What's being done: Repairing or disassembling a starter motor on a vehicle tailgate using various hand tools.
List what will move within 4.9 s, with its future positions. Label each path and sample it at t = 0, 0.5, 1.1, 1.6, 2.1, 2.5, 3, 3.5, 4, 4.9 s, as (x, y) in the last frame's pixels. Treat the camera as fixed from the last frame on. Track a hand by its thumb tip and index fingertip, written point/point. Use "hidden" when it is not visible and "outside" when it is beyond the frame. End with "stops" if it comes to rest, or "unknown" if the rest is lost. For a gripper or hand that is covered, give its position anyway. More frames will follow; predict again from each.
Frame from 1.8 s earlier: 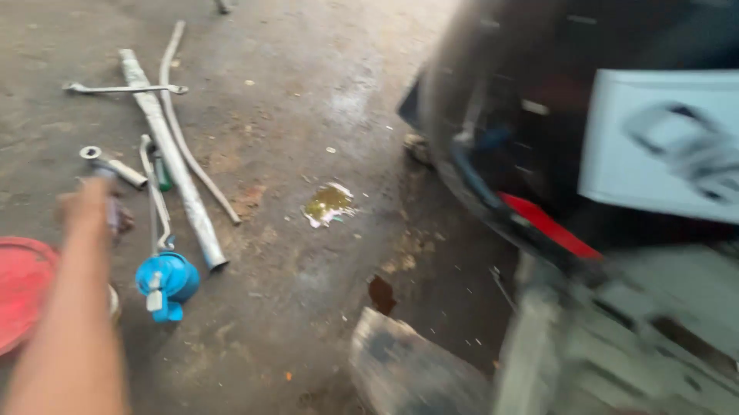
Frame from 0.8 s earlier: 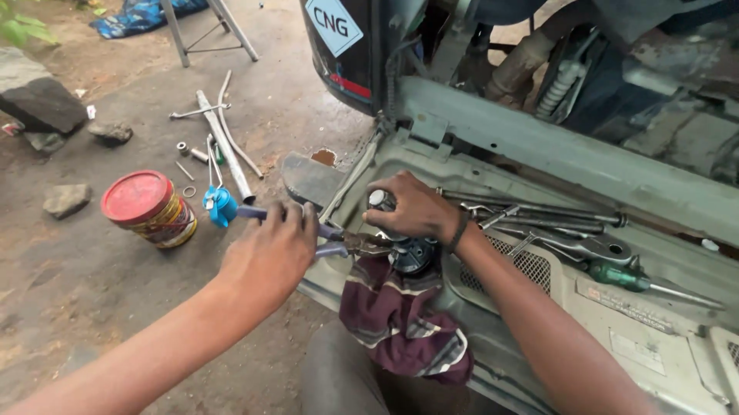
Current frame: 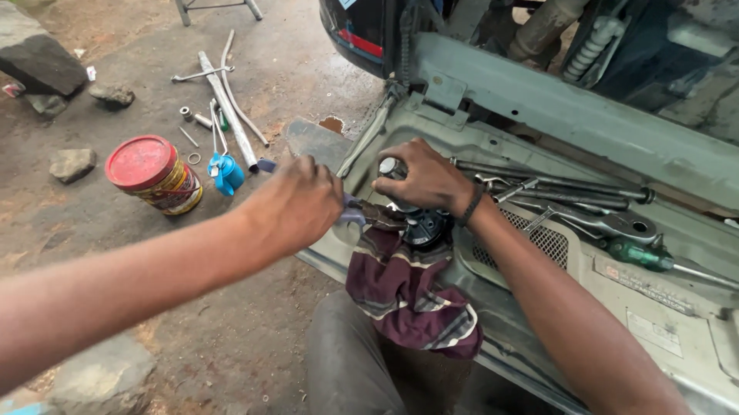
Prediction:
purple-handled pliers: (350, 211) (354, 216) (340, 207) (344, 203) (344, 199) (348, 215) (347, 207) (356, 199) (349, 214) (362, 222)
left hand: (318, 206)/(312, 187) (324, 221)/(317, 219) (313, 208)/(314, 172) (314, 202)/(324, 162) (313, 203)/(317, 174) (324, 215)/(313, 207) (320, 215)/(318, 189) (339, 193)/(342, 154) (323, 217)/(313, 212) (332, 234)/(324, 225)

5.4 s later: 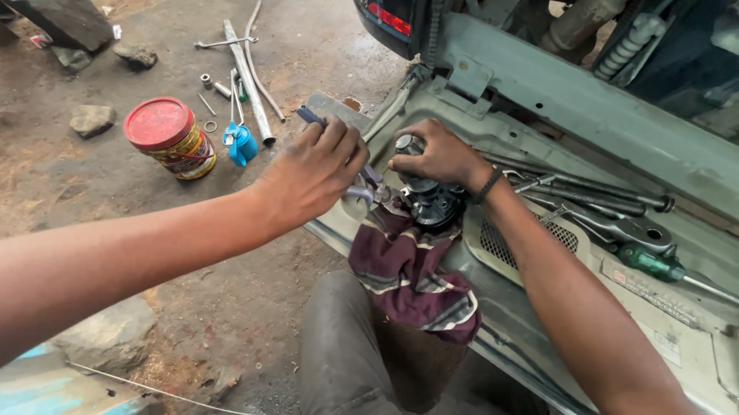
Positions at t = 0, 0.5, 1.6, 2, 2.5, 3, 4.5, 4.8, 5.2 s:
purple-handled pliers: (363, 181) (362, 176) (367, 172) (357, 183) (361, 193) (376, 169) (365, 186) (363, 187) (364, 172)
left hand: (343, 173)/(352, 140) (346, 165)/(354, 129) (348, 165)/(358, 125) (332, 176)/(325, 156) (325, 203)/(326, 182) (350, 161)/(362, 123) (347, 182)/(327, 172) (331, 191)/(322, 189) (339, 164)/(346, 126)
right hand: (392, 164)/(397, 146) (393, 163)/(400, 150) (396, 155)/(403, 133) (394, 158)/(402, 142) (403, 152)/(410, 153) (403, 154)/(409, 142) (399, 154)/(406, 148) (400, 151)/(409, 145) (400, 152)/(408, 133)

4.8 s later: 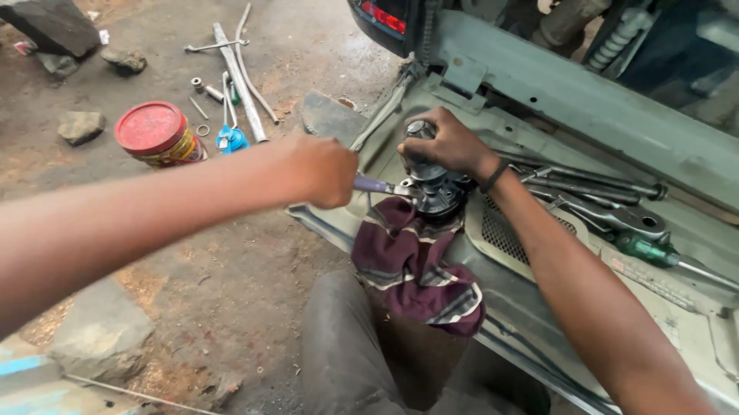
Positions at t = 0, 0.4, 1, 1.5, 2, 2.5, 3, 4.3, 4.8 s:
purple-handled pliers: (365, 184) (366, 169) (357, 197) (359, 157) (377, 155) stops
starter motor housing: (432, 178) (430, 178) (431, 178) (448, 166) (568, 215) (581, 221) (577, 219) (580, 219) (584, 218)
maroon striped cloth: (413, 267) (413, 267) (413, 267) (413, 267) (414, 239) (412, 233) stops
left hand: (335, 189)/(324, 188) (342, 162)/(349, 123) (345, 191)/(317, 200) (360, 200)/(345, 185) (539, 224)/(543, 210) (559, 227)/(542, 216) (555, 226)/(540, 217) (562, 232)/(561, 220) (572, 237)/(564, 225)
right hand: (401, 148)/(409, 142) (400, 149)/(407, 130) (398, 151)/(406, 134) (426, 125)/(429, 133) (566, 165)/(560, 172) (585, 171)/(577, 179) stops

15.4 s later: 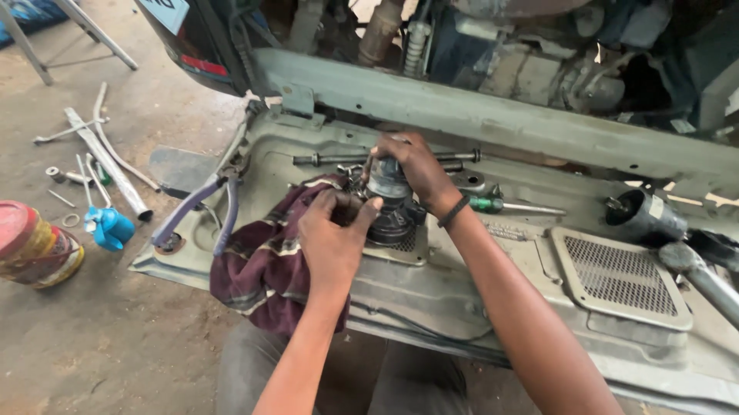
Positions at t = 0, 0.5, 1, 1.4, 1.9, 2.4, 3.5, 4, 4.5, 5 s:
starter motor housing: (389, 194) (390, 191) (390, 192) (387, 191) (390, 193) (391, 190) (400, 198) (498, 174) (564, 224) (499, 237)
left hand: (375, 201)/(362, 203) (376, 200)/(361, 200) (371, 204)/(364, 198) (371, 199)/(360, 199) (371, 199)/(361, 197) (372, 196)/(360, 197) (394, 104)/(393, 94) (449, 161)/(458, 153) (443, 152)/(443, 143) (448, 147)/(457, 140)
right hand: (379, 145)/(376, 161) (378, 146)/(375, 160) (377, 147)/(374, 161) (377, 146)/(373, 160) (376, 147)/(374, 161) (376, 145)/(373, 159) (392, 137)/(396, 151) (535, 116)/(517, 126) (591, 186)/(569, 193) (509, 202)/(490, 199)

